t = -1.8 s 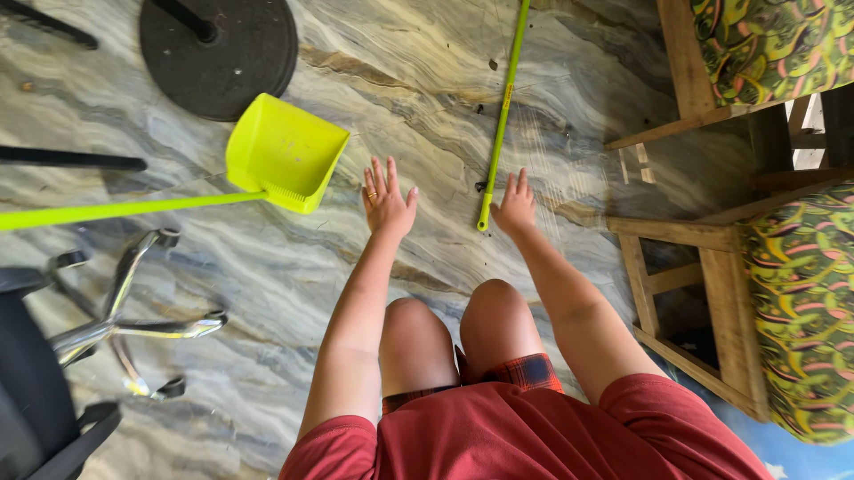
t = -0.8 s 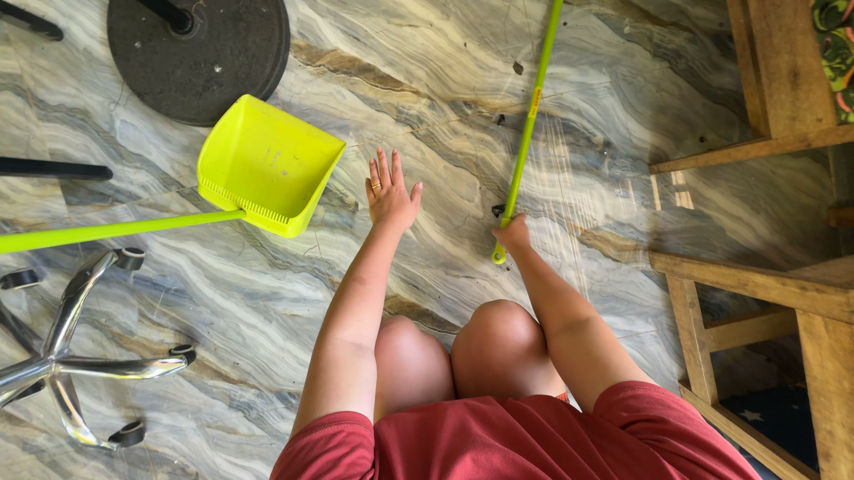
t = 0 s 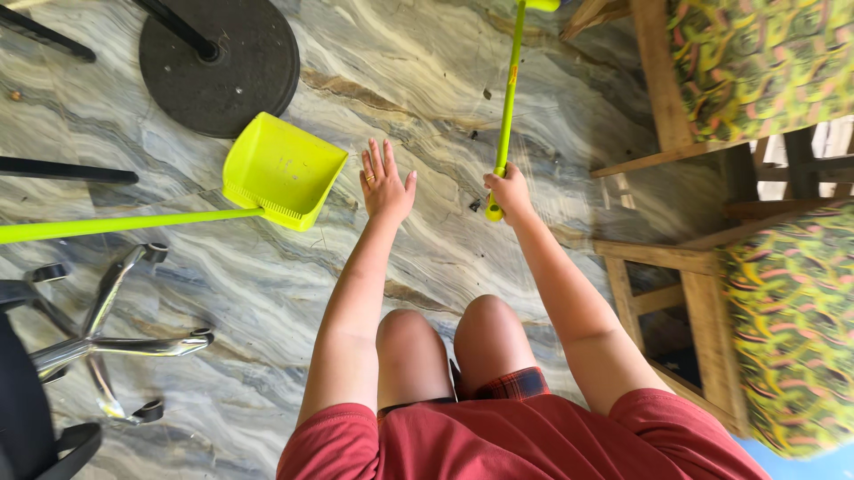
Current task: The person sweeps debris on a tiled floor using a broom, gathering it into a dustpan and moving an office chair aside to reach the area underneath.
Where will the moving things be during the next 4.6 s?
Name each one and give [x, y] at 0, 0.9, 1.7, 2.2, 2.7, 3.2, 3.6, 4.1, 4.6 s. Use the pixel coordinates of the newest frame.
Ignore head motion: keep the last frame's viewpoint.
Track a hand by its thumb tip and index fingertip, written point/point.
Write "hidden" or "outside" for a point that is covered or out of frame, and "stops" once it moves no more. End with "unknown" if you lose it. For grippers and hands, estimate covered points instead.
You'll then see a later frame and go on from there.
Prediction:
lime green broom: [511, 91] [588, 86] [516, 99] [457, 75] [445, 62] [472, 37] outside outside outside
lime green long-handled dustpan: [278, 180] [278, 180] [278, 180] [278, 180] [294, 100] [308, 111] [384, 80] outside outside
left hand: [414, 173]/[384, 140] [522, 182]/[468, 143] [359, 189]/[291, 195] [260, 171]/[188, 199] [266, 136]/[245, 139] [242, 99]/[233, 92] [315, 5]/[312, 23] outside outside
right hand: [486, 176]/[492, 171] [607, 163]/[612, 167] [580, 160]/[580, 156] [507, 141]/[508, 137] [467, 123]/[473, 121] [504, 99]/[509, 104] [574, 20]/[578, 29] outside outside

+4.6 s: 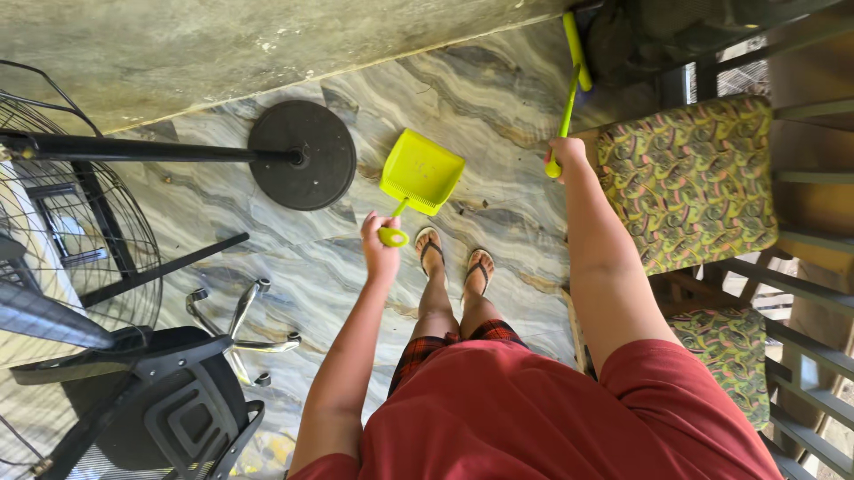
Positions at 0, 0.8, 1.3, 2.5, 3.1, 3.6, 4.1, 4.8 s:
lime green broom: [570, 104] [541, 122] [499, 135] [453, 144] [430, 129] [514, 160] [512, 184] [554, 197]
lime green long-handled dustpan: [419, 177] [421, 173] [411, 176] [422, 197] [429, 203] [443, 209] [440, 238] [435, 261]
left hand: [398, 221]/[393, 226] [392, 210]/[384, 216] [389, 216]/[383, 224] [397, 240]/[391, 248] [412, 252]/[409, 260] [433, 263]/[423, 262] [426, 320]/[420, 321] [412, 350]/[406, 351]
right hand: [549, 138]/[548, 149] [518, 167]/[522, 172] [513, 213]/[519, 200] [504, 188]/[499, 173] [477, 162]/[466, 147] [575, 195]/[562, 175] [574, 233]/[558, 204] [568, 244]/[570, 231]

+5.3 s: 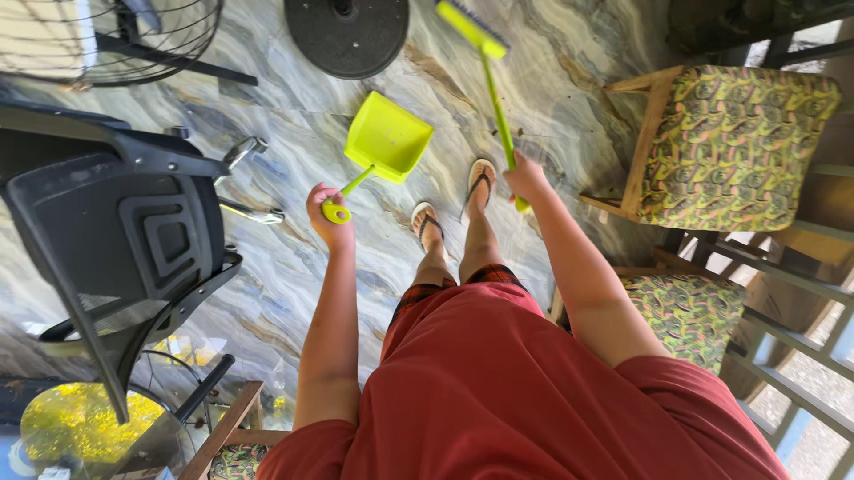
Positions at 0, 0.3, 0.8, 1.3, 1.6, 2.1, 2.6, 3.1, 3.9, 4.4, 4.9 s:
lime green broom: [496, 107] [479, 115] [496, 115] [488, 176] [572, 158] [597, 178] [583, 164] [463, 180] [373, 290] [370, 368] [368, 439]
lime green long-handled dustpan: [386, 143] [388, 153] [391, 151] [397, 155] [412, 157] [415, 175] [424, 189] [404, 206] [377, 294] [388, 357] [398, 407]
left hand: [340, 195]/[333, 192] [342, 203]/[334, 199] [345, 199]/[341, 195] [356, 204]/[353, 202] [357, 225]/[347, 225] [375, 247]/[367, 247] [377, 263]/[372, 262] [353, 267]/[350, 268] [325, 379]/[329, 379] [346, 467]/[351, 464] outside
right hand: [507, 174]/[510, 161] [484, 175]/[493, 147] [506, 187]/[511, 159] [520, 235]/[518, 207] [578, 237]/[585, 211] [579, 233]/[582, 226] [574, 223]/[577, 210] [486, 214]/[490, 214] [400, 298]/[408, 298] [392, 364]/[397, 360] [393, 434]/[399, 429]

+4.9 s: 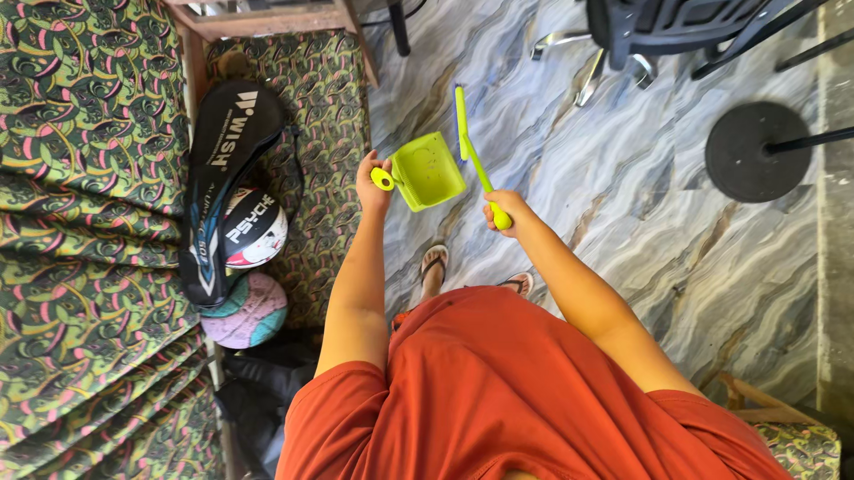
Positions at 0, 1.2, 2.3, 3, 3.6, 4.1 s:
lime green broom: [476, 163] [458, 146] [616, 340] [668, 413] [676, 313] [721, 369]
lime green long-handled dustpan: [422, 173] [386, 155] [428, 106] stops
left hand: [388, 164]/[385, 166] [403, 159]/[396, 146] [528, 246]/[539, 222] [636, 245]/[660, 226] [683, 230]/[708, 213] [667, 202]/[688, 181]
right hand: [486, 194]/[488, 200] [450, 182]/[452, 187] [567, 346]/[570, 343] [633, 394]/[634, 397] [617, 311]/[621, 312] [673, 353]/[682, 362]

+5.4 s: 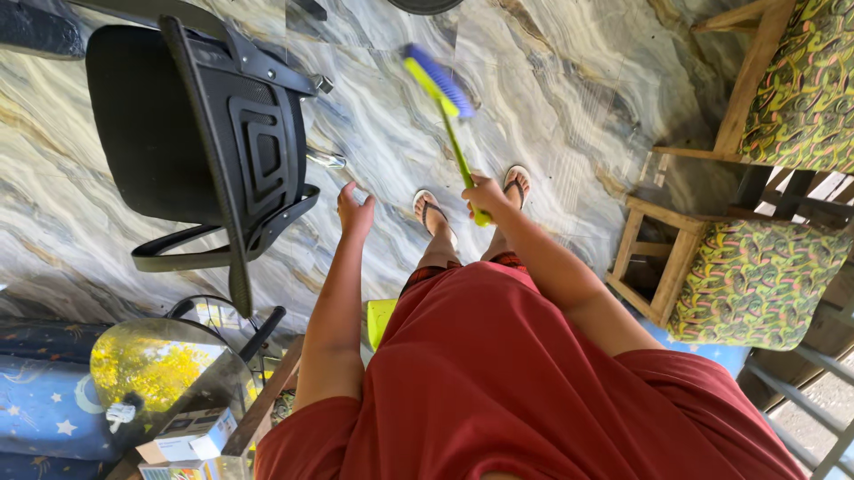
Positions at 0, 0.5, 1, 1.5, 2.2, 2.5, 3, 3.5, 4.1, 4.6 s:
lime green broom: [458, 149] [484, 87] [455, 125] [520, 133] [474, 122] [425, 141] [507, 21] outside [528, 34] [485, 73]
left hand: [373, 196]/[353, 181] [360, 182]/[342, 165] [375, 188]/[358, 172] [394, 186]/[379, 169] [387, 185]/[371, 169] [381, 183]/[365, 168] [384, 146]/[367, 128] [396, 124]/[379, 107] [418, 119]/[401, 100] [374, 117]/[357, 100]
right hand: [465, 194]/[468, 176] [471, 139]/[479, 122] [483, 183]/[486, 160] [507, 178]/[516, 160] [471, 170]/[473, 161] [444, 185]/[444, 170] [513, 81]/[523, 54] [520, 32]/[523, 3] [538, 111]/[545, 81] [504, 135]/[509, 107]

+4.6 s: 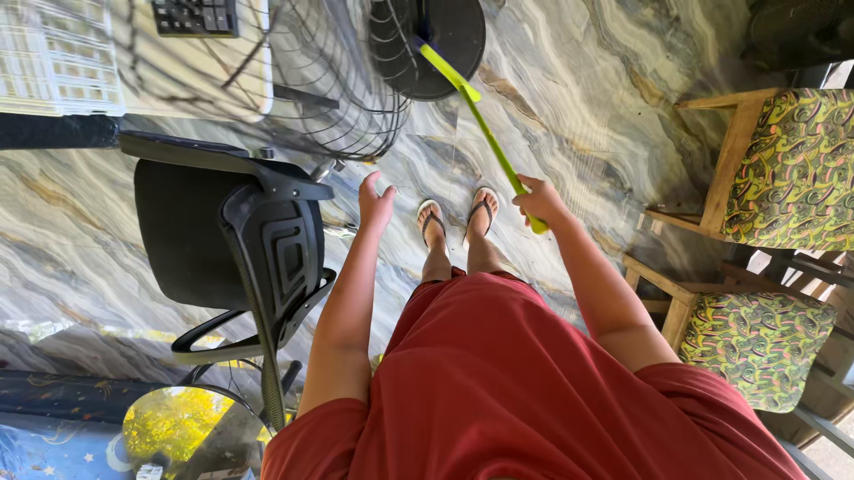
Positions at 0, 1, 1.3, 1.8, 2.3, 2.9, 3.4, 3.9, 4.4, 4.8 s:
lime green broom: [494, 147] [434, 155] [463, 154] [554, 89] [590, 101] [526, 131] [571, 19] outside outside outside
black pedestal fan: [380, 40] [380, 40] [380, 40] [380, 40] [380, 40] [380, 40] [380, 40] outside outside outside
left hand: [392, 187]/[376, 172] [382, 196]/[368, 182] [393, 189]/[377, 172] [428, 164]/[414, 149] [495, 139]/[477, 126] [465, 103]/[444, 92] outside outside outside outside
right hand: [514, 202]/[517, 176] [451, 197]/[449, 171] [489, 207]/[487, 181] [565, 143]/[568, 113] [617, 157]/[613, 130] [578, 167]/[562, 149] [604, 67]/[602, 54] outside outside [613, 29]/[605, 24]

